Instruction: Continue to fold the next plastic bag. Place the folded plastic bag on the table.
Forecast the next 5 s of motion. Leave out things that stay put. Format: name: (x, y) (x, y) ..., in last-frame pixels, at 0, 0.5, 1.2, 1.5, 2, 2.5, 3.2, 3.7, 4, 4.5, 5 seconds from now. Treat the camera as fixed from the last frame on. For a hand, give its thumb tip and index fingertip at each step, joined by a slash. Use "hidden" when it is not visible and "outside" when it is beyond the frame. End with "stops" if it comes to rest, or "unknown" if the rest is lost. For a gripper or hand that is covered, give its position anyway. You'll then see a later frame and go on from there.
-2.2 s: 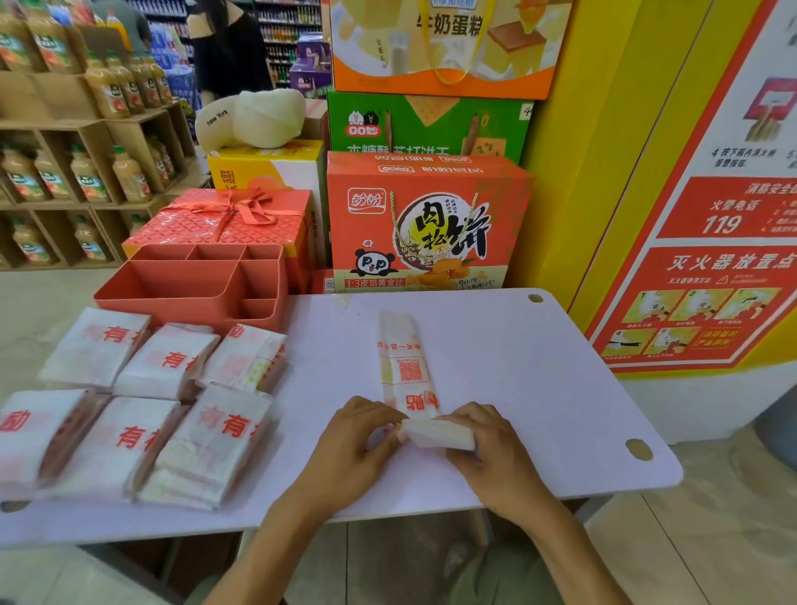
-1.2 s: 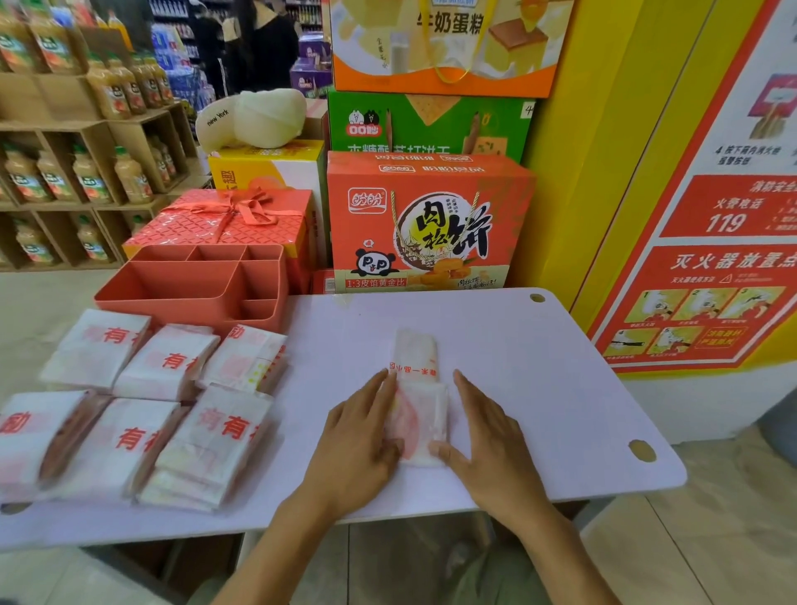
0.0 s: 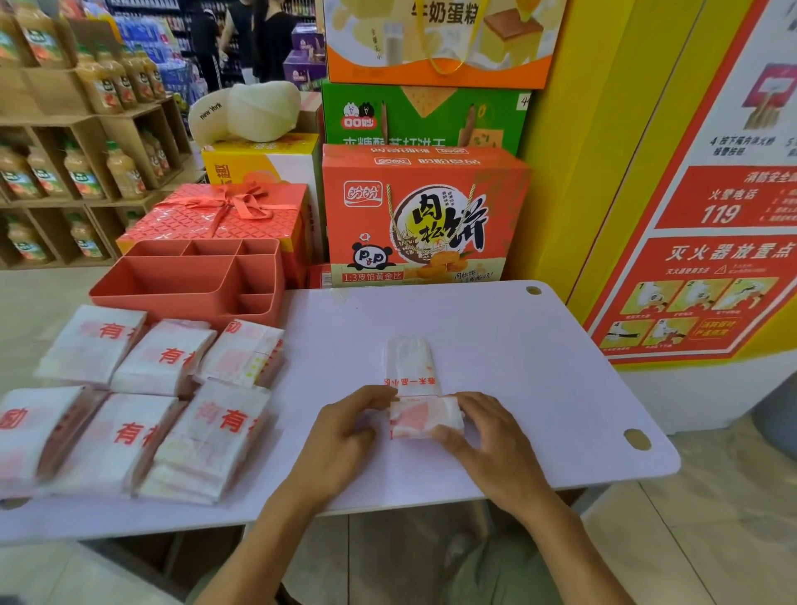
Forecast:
white plastic bag with red print: (418, 399) (418, 408) (411, 419) (415, 420) (415, 423) (394, 448) (384, 449) (355, 425) (291, 361) (211, 218) (205, 222)
white plastic bag with red print: (217, 428) (217, 428) (217, 428) (217, 428) (217, 428) (217, 428) (237, 419) (232, 414) (167, 362) (104, 214) (146, 221)
left hand: (368, 426)/(394, 398) (400, 412)/(397, 423) (387, 415)/(392, 379) (389, 419)/(390, 371) (398, 420)/(394, 375) (349, 463)/(350, 411) (227, 465)/(242, 399) (217, 436)/(239, 395) (139, 376)/(161, 348) (86, 209)/(72, 183) (127, 220)/(130, 204)
right hand: (432, 427)/(439, 402) (435, 435)/(444, 415) (431, 435)/(453, 431) (425, 436)/(435, 377) (428, 430)/(432, 380) (382, 467)/(391, 406) (391, 462)/(373, 409) (364, 446)/(351, 411) (304, 372)/(292, 347) (218, 229)/(216, 183) (211, 231)/(198, 188)

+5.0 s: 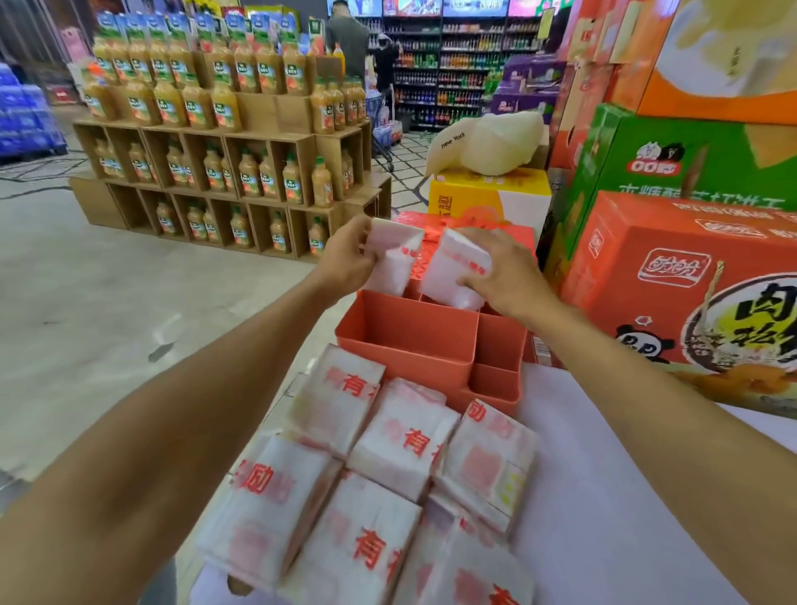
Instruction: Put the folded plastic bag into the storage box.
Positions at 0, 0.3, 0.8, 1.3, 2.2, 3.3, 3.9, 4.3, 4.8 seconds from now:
white plastic bag with red print: (453, 268) (453, 272) (454, 279) (448, 284) (450, 294) stops
white plastic bag with red print: (391, 256) (404, 260) (398, 269) (399, 274) (402, 280) (395, 298) stops
white plastic bag with red print: (352, 546) (352, 546) (352, 546) (352, 546) (352, 546) (352, 546) (352, 546) (378, 562) (363, 541)
white plastic bag with red print: (479, 576) (479, 576) (479, 576) (479, 576) (479, 576) (479, 576) (437, 578) (466, 593) (516, 535)
left hand: (376, 252)/(383, 236) (393, 252)/(392, 246) (388, 272)/(391, 252) (384, 280)/(389, 264) (378, 273)/(394, 261) (341, 549)/(354, 440) outside/(352, 537) outside/(367, 574) outside/(351, 554)
right hand: (458, 280)/(457, 230) (459, 287)/(452, 234) (463, 292)/(444, 243) (456, 302)/(443, 253) (468, 294)/(452, 279) (489, 579)/(511, 475) outside/(435, 561) outside/(456, 589) outside/(551, 568)

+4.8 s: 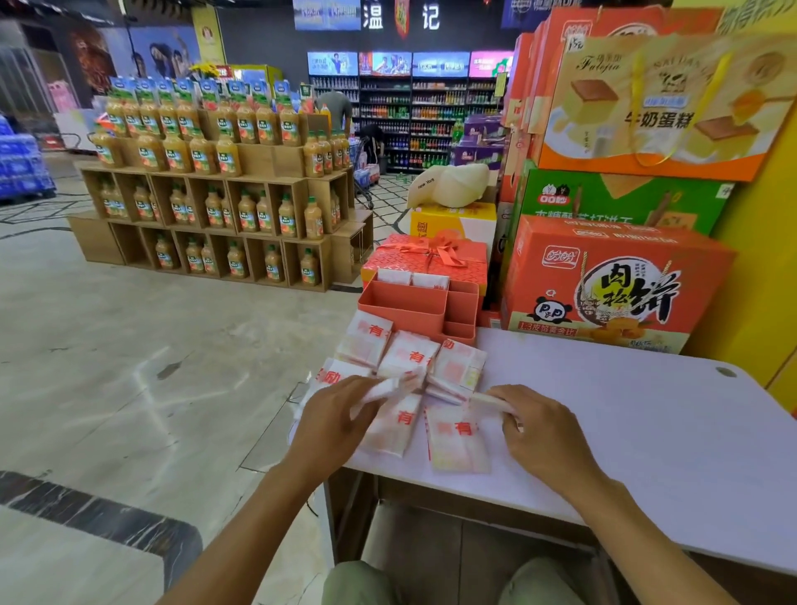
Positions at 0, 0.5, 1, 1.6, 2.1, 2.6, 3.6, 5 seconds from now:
white plastic bag with red print: (389, 388) (370, 286) (388, 259) (381, 263) (376, 264) (383, 248) (389, 259) (393, 272)
white plastic bag with red print: (471, 397) (449, 302) (434, 260) (429, 278) stops
left hand: (384, 401)/(385, 383) (358, 276)/(363, 256) (379, 242)/(376, 233) (374, 245)/(371, 244) (371, 252)/(364, 242) (378, 234)/(370, 219) (379, 262)/(387, 233) (387, 281)/(387, 266)
right hand: (495, 420)/(485, 393) (465, 300)/(463, 287) (444, 270)/(442, 240) (441, 284)/(432, 262) (442, 283)/(434, 275) (407, 294)/(419, 267) (399, 303)/(413, 273) (400, 300)/(413, 274)

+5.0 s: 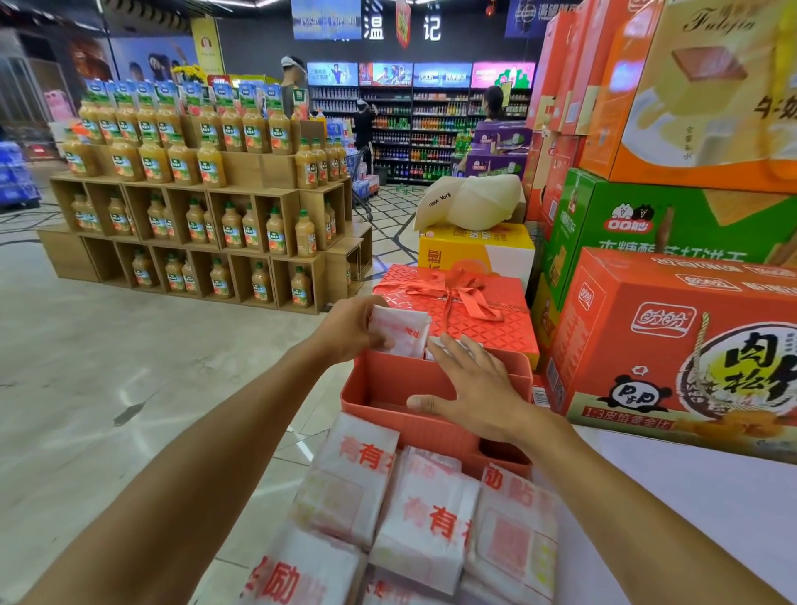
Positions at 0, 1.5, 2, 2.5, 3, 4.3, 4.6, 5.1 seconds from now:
white plastic bag with red print: (401, 594) (401, 594) (401, 594) (401, 594) (401, 594) (378, 405) (378, 342) (388, 343)
white plastic bag with red print: outside outside outside outside outside (517, 444) (481, 337) (459, 323)
left hand: (389, 348)/(390, 324) (383, 335)/(399, 329) (371, 347)/(378, 324) outside/(388, 571) outside (358, 466)/(374, 443) (349, 374)/(369, 347) (360, 361)/(379, 335)
right hand: (411, 398)/(428, 339) (414, 392)/(429, 336) (423, 382)/(436, 333) outside/(505, 506) outside (553, 512)/(580, 483) (490, 359)/(509, 334) (468, 336)/(478, 314)

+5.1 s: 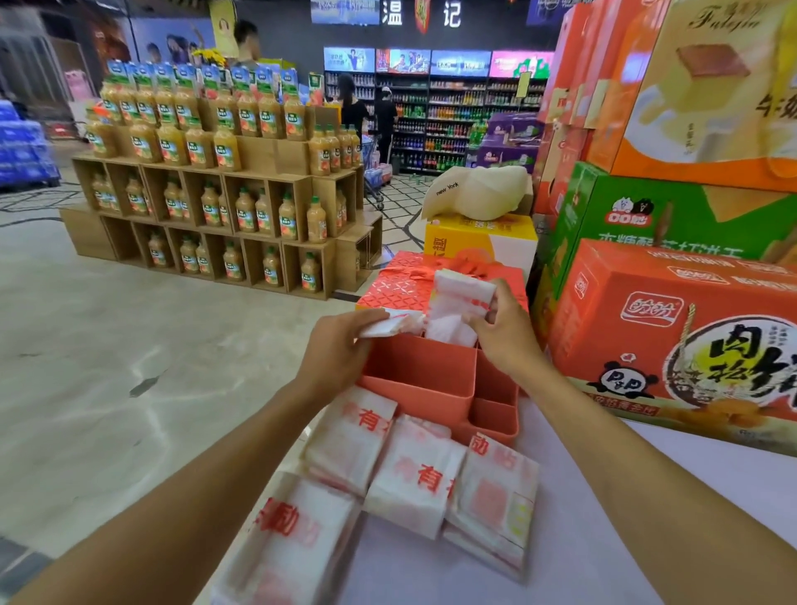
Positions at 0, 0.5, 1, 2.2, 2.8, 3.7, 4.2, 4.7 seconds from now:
white plastic bag with red print: (391, 324) (383, 321) (379, 322) (383, 291) (397, 294) (399, 297) (398, 301) (404, 302)
white plastic bag with red print: (458, 307) (453, 308) (447, 316) (442, 331) stops
left hand: (362, 336)/(382, 313) (360, 327)/(375, 308) (355, 330)/(369, 310) (376, 291)/(364, 271) (394, 308)/(397, 283) (394, 313)/(392, 266) (394, 319)/(395, 272) (399, 325)/(405, 274)
right hand: (465, 318)/(475, 296) (461, 338)/(478, 265) (454, 336)/(463, 297) (416, 357)/(424, 312) (420, 356)/(427, 312) (417, 363)/(429, 308) (419, 357)/(422, 317) (415, 360)/(416, 319)

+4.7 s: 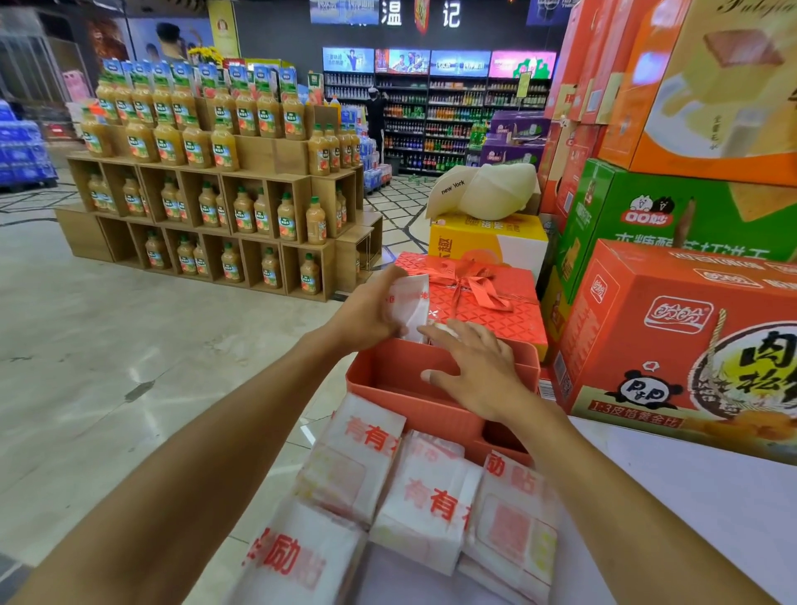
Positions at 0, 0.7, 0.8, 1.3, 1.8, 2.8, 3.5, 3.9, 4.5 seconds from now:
white plastic bag with red print: (410, 307) (409, 319) (409, 324) (404, 331) (404, 331) (404, 331) (404, 331) hidden hidden
white plastic bag with red print: (299, 556) (299, 556) (299, 556) (299, 556) (299, 556) (342, 560) (347, 414) (362, 325) (364, 300)
white plastic bag with red print: (427, 503) (427, 503) (427, 503) (427, 503) (427, 503) (420, 511) (489, 449) (518, 363) (466, 314)
left hand: (405, 331)/(412, 277) (401, 306)/(405, 302) (400, 315)/(401, 316) (392, 344)/(390, 298) (339, 528)/(334, 429) outside/(347, 568) (312, 465)/(319, 444) (342, 346)/(320, 311) (360, 317)/(370, 297)
right hand: (423, 369)/(423, 325) (428, 364)/(452, 303) (429, 364)/(450, 305) (439, 350)/(449, 315) (428, 512)/(457, 422) (471, 550)/(441, 476) (514, 449)/(524, 405) (564, 346)/(537, 312) (468, 349)/(470, 301)

